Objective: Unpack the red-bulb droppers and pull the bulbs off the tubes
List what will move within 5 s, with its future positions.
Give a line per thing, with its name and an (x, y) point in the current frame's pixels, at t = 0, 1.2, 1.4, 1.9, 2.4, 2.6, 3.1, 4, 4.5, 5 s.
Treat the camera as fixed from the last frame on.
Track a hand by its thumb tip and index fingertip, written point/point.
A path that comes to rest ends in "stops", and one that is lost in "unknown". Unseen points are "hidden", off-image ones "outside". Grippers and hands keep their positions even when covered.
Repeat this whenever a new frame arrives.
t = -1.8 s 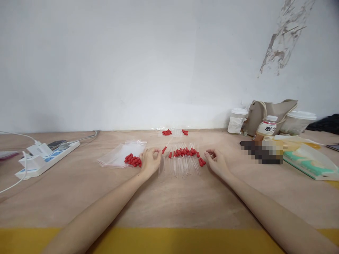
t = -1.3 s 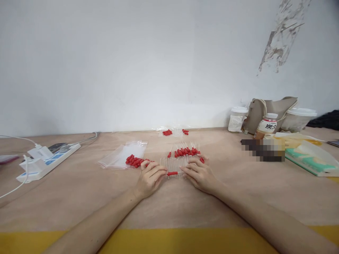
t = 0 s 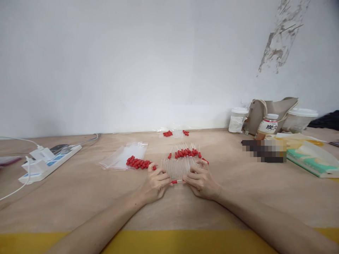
red rubber dropper bulb: (174, 182) (131, 149) (132, 153) (129, 158) hidden hidden hidden hidden hidden hidden
clear dropper tube: (181, 181) (186, 159) (184, 165) hidden hidden hidden hidden hidden hidden hidden
red rubber dropper bulb: (169, 156) (169, 156) (169, 156) (169, 156) (169, 156) (169, 156) (169, 162) (168, 175) (172, 179) (154, 158)
clear dropper tube: (171, 149) (171, 149) (171, 149) (171, 149) (171, 149) (171, 149) (173, 158) (178, 175) (179, 179) (191, 164)
left hand: (170, 181)/(172, 184) (132, 153)/(131, 147) (132, 156)/(128, 152) (131, 154)/(130, 156) (153, 153)/(154, 153) (168, 153)/(165, 155) (167, 152)/(164, 158) (166, 176)/(165, 174) (172, 179)/(170, 181) (150, 161)/(154, 159)
right hand: (186, 179)/(185, 181) (190, 161)/(186, 162) (185, 162)/(184, 164) (176, 171)/(182, 167) (195, 155)/(198, 162) (195, 164)/(195, 160) (184, 179)/(185, 159) (181, 178)/(175, 173) (183, 178)/(179, 179) (193, 164)/(190, 164)

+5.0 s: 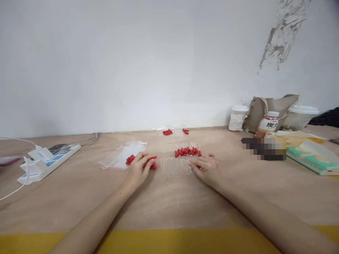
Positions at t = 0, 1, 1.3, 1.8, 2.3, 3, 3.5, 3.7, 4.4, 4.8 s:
red rubber dropper bulb: (154, 157) (136, 158) (134, 158) hidden hidden hidden hidden hidden hidden hidden
clear dropper tube: (191, 163) (185, 166) hidden hidden hidden hidden hidden hidden hidden hidden
red rubber dropper bulb: (176, 154) (176, 154) (176, 154) (176, 154) (176, 154) (171, 172) (172, 176) (173, 178) (142, 152) (132, 156)
clear dropper tube: hidden hidden hidden (177, 146) (177, 146) (178, 172) (178, 176) (179, 178) (198, 157) (195, 162)
left hand: (150, 161)/(154, 158) (141, 158)/(140, 158) (140, 157)/(139, 159) (166, 152)/(164, 153) (178, 151)/(173, 153) (167, 173)/(167, 174) (172, 177)/(170, 176) (171, 178)/(170, 180) (141, 156)/(144, 150) (131, 155)/(128, 150)
right hand: (193, 162)/(190, 162) (181, 169)/(185, 164) (183, 165)/(185, 162) (197, 155)/(195, 157) (202, 154)/(201, 156) (183, 174)/(178, 167) (184, 175)/(181, 176) (185, 176)/(182, 178) (201, 157)/(199, 158) (199, 160)/(197, 162)

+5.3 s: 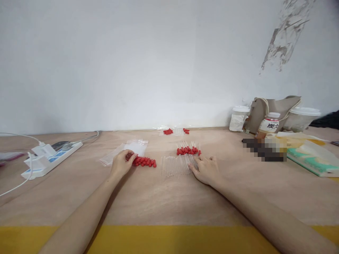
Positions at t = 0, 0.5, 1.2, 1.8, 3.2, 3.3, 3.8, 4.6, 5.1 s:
red rubber dropper bulb: (178, 152) (178, 152) (182, 152) (166, 164) (139, 148) (131, 147) (131, 146) hidden hidden
clear dropper tube: hidden hidden hidden (175, 157) (200, 154) (199, 156) (195, 162) hidden hidden
left hand: (136, 154)/(135, 155) (131, 151)/(130, 153) (184, 148)/(176, 155) (164, 167)/(161, 168) (136, 152)/(139, 147) (129, 150)/(131, 145) (130, 150)/(126, 147) (153, 157)/(152, 159) (155, 159)/(152, 159)
right hand: (190, 163)/(195, 162) (195, 159)/(197, 162) (206, 156)/(212, 166) (197, 159)/(198, 153) (201, 155)/(197, 155) (200, 156)/(196, 155) (193, 162)/(194, 163) (211, 151)/(209, 152) (200, 148)/(204, 149)

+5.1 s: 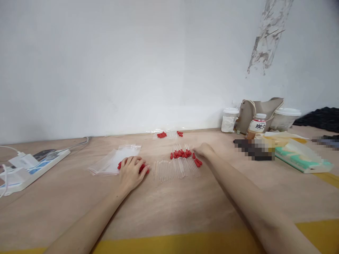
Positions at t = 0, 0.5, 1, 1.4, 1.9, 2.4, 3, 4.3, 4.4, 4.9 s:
red rubber dropper bulb: (194, 155) (196, 145) (179, 182) (178, 183) (180, 186) (206, 153) (202, 159) (199, 161) stops
clear dropper tube: (193, 147) (195, 135) (172, 182) (171, 184) (173, 185) (161, 162) (170, 167) hidden hidden hidden
left hand: (148, 165)/(145, 165) (148, 167)/(147, 160) (167, 185)/(171, 180) (164, 183)/(169, 183) (165, 185)/(169, 186) (153, 171)/(161, 164) (171, 173)/(173, 173) (159, 185)/(163, 163) (158, 181)/(161, 163) (156, 173)/(159, 162)
right hand: (194, 150)/(198, 152) (192, 140)/(192, 144) (177, 183)/(175, 183) (177, 185)/(182, 184) (180, 187)/(187, 190) (205, 154)/(203, 155) (200, 157)/(202, 157) (189, 149)/(195, 157) (188, 150)/(194, 157) (187, 155)/(192, 159)

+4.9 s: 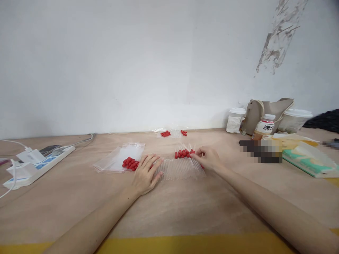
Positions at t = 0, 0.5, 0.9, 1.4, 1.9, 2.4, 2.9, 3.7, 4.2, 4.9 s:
red rubber dropper bulb: (193, 152) (181, 179) (180, 182) (209, 152) (207, 158) stops
clear dropper tube: (186, 148) (173, 178) (173, 180) (155, 158) (159, 169) hidden hidden hidden hidden hidden
red rubber dropper bulb: hidden (193, 153) (193, 153) (193, 153) (193, 153) (193, 153) (193, 153) (195, 151) (186, 181) (184, 190)
clear dropper tube: hidden hidden hidden hidden hidden hidden hidden (189, 143) (177, 182) (177, 188)
left hand: (160, 172)/(164, 161) (170, 179)/(170, 179) (169, 180)/(170, 180) (151, 164)/(158, 157) (164, 176)/(164, 173) (158, 180)/(161, 170) (161, 183)/(162, 167) (160, 178)/(163, 165) (174, 182)/(177, 179) (171, 184)/(174, 185)
right hand: (193, 155)/(197, 159) (180, 181)/(181, 178) (182, 182)/(184, 183) (210, 153)/(208, 151) (206, 157)/(208, 158) (207, 156)/(205, 157) (206, 152)/(207, 152) (193, 149)/(195, 153) (186, 182)/(189, 181) (186, 189)/(187, 191)

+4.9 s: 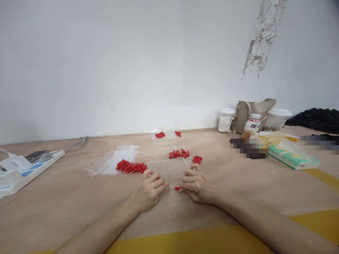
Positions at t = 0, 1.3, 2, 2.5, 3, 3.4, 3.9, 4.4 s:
red rubber dropper bulb: (178, 188) (198, 154) (198, 156) hidden hidden hidden hidden hidden
clear dropper tube: (171, 187) (154, 169) hidden hidden hidden hidden hidden hidden
red rubber dropper bulb: (188, 153) (188, 153) (188, 153) (185, 154) (187, 155) (180, 177) (180, 181) (201, 151)
clear dropper tube: hidden hidden hidden hidden (179, 153) (173, 177) (172, 181) (152, 158)
left hand: (165, 184)/(168, 185) (153, 174)/(156, 172) (153, 185)/(156, 167) (150, 181)/(157, 173) (147, 174)/(152, 166) (169, 179)/(172, 177) (164, 181)/(167, 182) (146, 165)/(152, 159)
right hand: (180, 187)/(181, 190) (198, 153)/(199, 154) (195, 150)/(196, 151) (182, 152)/(184, 155) (186, 157)/(186, 156) (181, 177)/(179, 175) (183, 181)/(181, 182) (202, 153)/(201, 149)

